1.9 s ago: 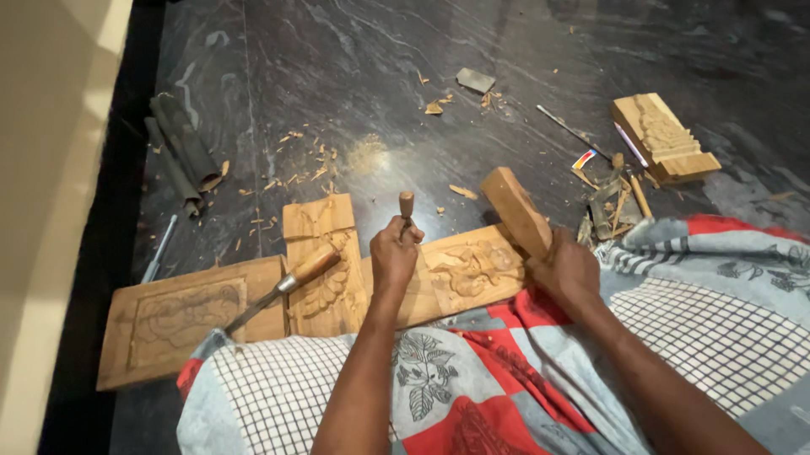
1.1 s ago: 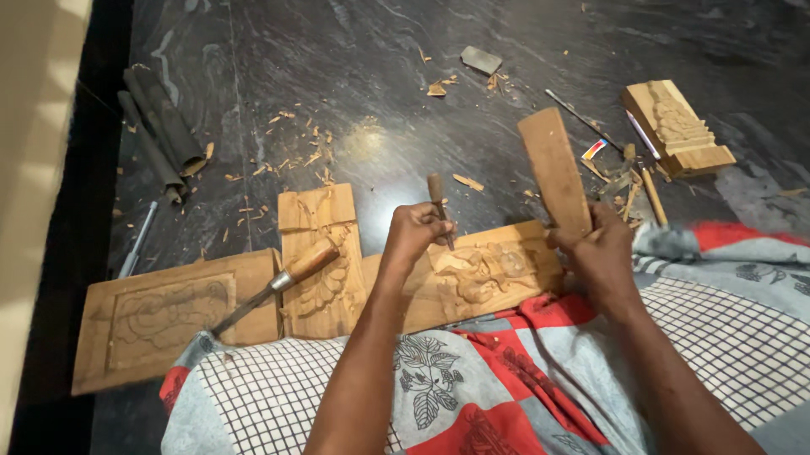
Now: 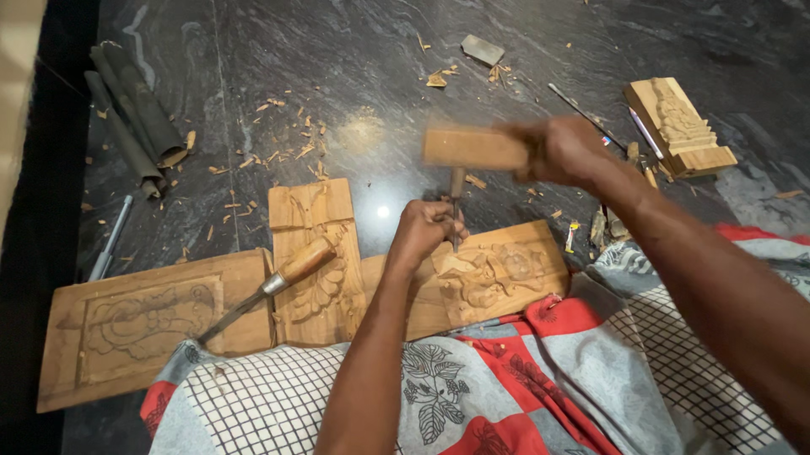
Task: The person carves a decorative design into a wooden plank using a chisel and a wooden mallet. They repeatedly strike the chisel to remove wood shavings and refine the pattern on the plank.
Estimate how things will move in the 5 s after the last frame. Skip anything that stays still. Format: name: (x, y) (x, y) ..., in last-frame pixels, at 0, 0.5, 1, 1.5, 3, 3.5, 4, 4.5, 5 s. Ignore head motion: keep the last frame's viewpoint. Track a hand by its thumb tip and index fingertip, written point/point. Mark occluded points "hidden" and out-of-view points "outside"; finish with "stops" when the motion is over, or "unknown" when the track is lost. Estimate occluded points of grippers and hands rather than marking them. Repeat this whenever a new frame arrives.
wooden block mallet: (486, 149) (493, 137) (512, 109) (493, 130) (514, 92) (484, 129) (535, 127) (531, 157) (501, 112)
small wooden-handled chisel: (456, 206) (457, 210) (449, 207) (456, 206) (454, 208) (454, 212) (421, 199) (439, 210) (459, 205)
left hand: (459, 223)/(461, 223) (458, 226)/(461, 223) (452, 220)/(456, 219) (460, 224)/(463, 220) (457, 223)/(459, 226) (460, 229)/(460, 227) (438, 213)/(438, 209) (446, 225)/(446, 223) (461, 222)/(464, 220)
right hand: (514, 175)/(498, 124) (522, 177)/(511, 124) (532, 162)/(543, 97) (524, 171)/(519, 120) (528, 149)/(538, 87) (517, 166)/(508, 111) (552, 182)/(565, 122) (554, 208)/(562, 150) (527, 160)/(526, 106)

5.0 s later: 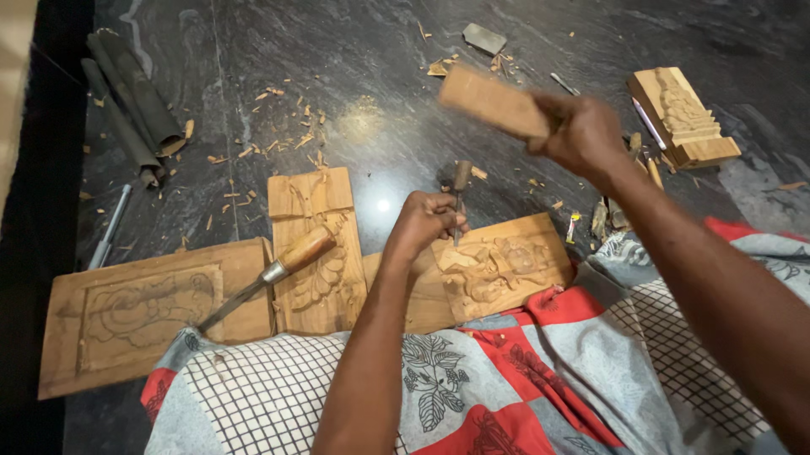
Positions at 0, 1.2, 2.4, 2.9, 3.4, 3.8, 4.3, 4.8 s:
wooden block mallet: (502, 106) (562, 141) (509, 110) (525, 114) (492, 144) (515, 130) (528, 119) (506, 125)
right hand: (529, 155)/(528, 101) (573, 191)/(582, 137) (529, 173)/(525, 120) (538, 168)/(545, 111) (528, 172)/(517, 119) (535, 178)/(541, 126) (548, 171)/(560, 112) (537, 176)/(526, 126)

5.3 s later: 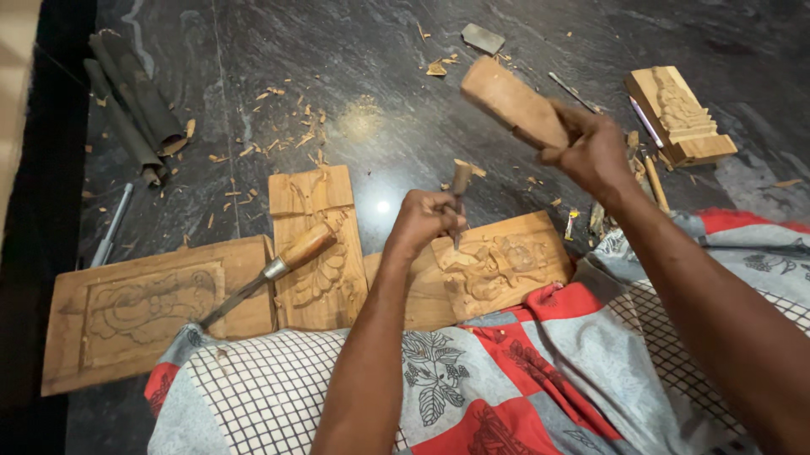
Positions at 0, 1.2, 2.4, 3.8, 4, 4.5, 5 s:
wooden block mallet: (520, 107) (512, 111) (537, 124) (526, 168) (564, 207) (573, 206) (571, 207)
small wooden-handled chisel: (458, 203) (462, 197) (453, 194) (443, 218) (400, 202) (430, 234) (445, 237)
left hand: (460, 218)/(460, 213) (464, 214)/(466, 210) (458, 211)/(460, 204) (444, 234)/(445, 228) (419, 218)/(419, 211) (450, 240)/(446, 239) (460, 242)/(452, 240)
right hand: (536, 158)/(547, 100) (536, 163)/(543, 106) (553, 175)/(564, 121) (555, 210)/(553, 158) (587, 256)/(594, 200) (587, 261)/(599, 205) (582, 262)/(598, 203)

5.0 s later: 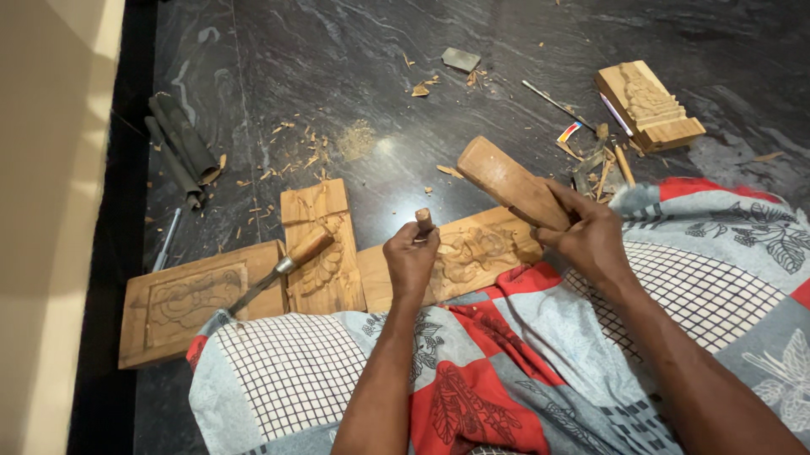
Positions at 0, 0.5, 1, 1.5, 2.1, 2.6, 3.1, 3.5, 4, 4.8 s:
wooden block mallet: (519, 188) (481, 210) (579, 160) (552, 163) (483, 206) (531, 179) (518, 182) (506, 185) (527, 175) (518, 174)
small wooden-handled chisel: (424, 227) (443, 236) (410, 226) (417, 221) (442, 222) (411, 218) (421, 217) (443, 227) (420, 221) (422, 217)
left hand: (436, 231)/(430, 230) (446, 239)/(445, 235) (427, 228)/(425, 226) (436, 228)/(429, 227) (447, 229)/(445, 219) (430, 223)/(430, 220) (436, 227)/(435, 222) (444, 230)/(446, 222) (436, 227)/(436, 224) (436, 224)/(436, 221)
right hand: (534, 234)/(542, 182) (521, 233)/(499, 195) (546, 219)/(578, 189) (535, 220)/(563, 193) (519, 245)/(509, 183) (542, 234)/(564, 162) (536, 238)/(549, 167) (521, 232)/(532, 173) (541, 226)/(566, 154) (531, 227)/(555, 155)

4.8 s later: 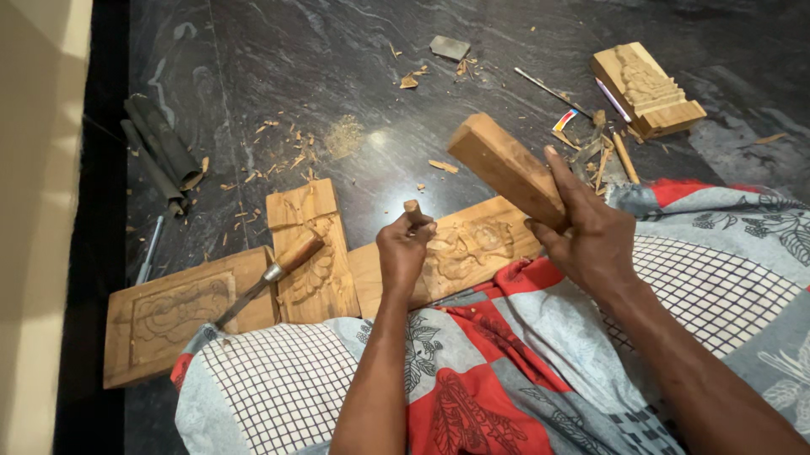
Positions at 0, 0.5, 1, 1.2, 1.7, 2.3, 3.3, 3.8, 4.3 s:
wooden block mallet: (513, 173) (476, 201) (506, 173) (496, 177) (496, 181) (487, 198) (472, 207) (515, 171) (506, 170)
small wooden-handled chisel: (415, 219) (437, 220) (415, 214) (428, 214) (430, 212) (432, 215) (434, 223) (413, 212) (437, 217)
left hand: (429, 226)/(430, 222) (439, 225)/(438, 217) (431, 221)/(431, 218) (436, 222)/(433, 216) (439, 221)/(436, 216) (435, 220)/(435, 213) (443, 223)/(444, 211) (428, 215)/(428, 212) (444, 220)/(443, 213)
right hand: (528, 228)/(551, 151) (515, 235)/(502, 176) (522, 225)/(543, 151) (517, 226)/(534, 153) (519, 226)/(539, 157) (520, 233)/(511, 176) (509, 239)/(499, 185) (530, 227)/(553, 152) (516, 224)/(548, 149)

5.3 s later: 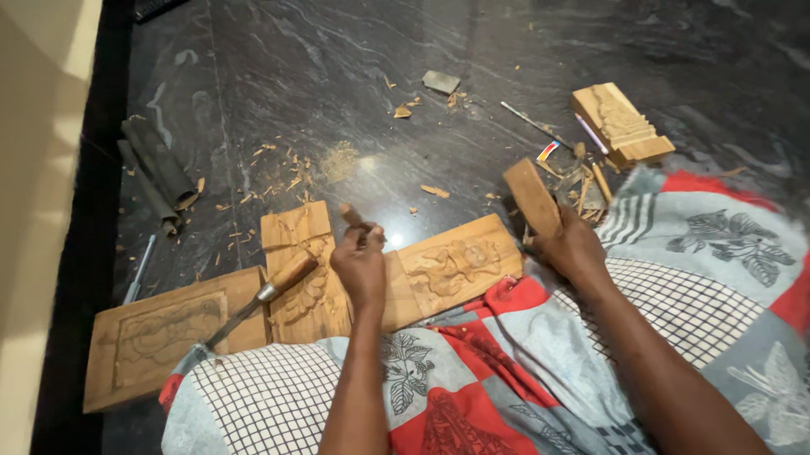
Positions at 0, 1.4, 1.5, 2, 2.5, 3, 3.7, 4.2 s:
wooden block mallet: (535, 205) (533, 216) (533, 217) (541, 224) stops
small wooden-handled chisel: (361, 225) (368, 234) (364, 234) (437, 239) (529, 191) hidden hidden hidden
wooden plank with partly carved figure: (434, 274) (434, 274) (434, 274) (434, 274) (434, 274) (434, 274) (421, 262) (410, 253)
left hand: (378, 230)/(378, 227) (383, 240)/(385, 235) (382, 239)/(383, 234) (437, 255)/(439, 243) (397, 263)/(375, 230) (396, 342)/(368, 256) (363, 271)/(417, 272) (397, 300)/(385, 297)
right hand: (531, 242)/(552, 211) (537, 217)/(549, 198) (537, 216)/(548, 198) (439, 258)/(440, 239) (525, 202)/(530, 195) (538, 207)/(545, 201) (459, 227)/(474, 203) (464, 231)/(473, 216)

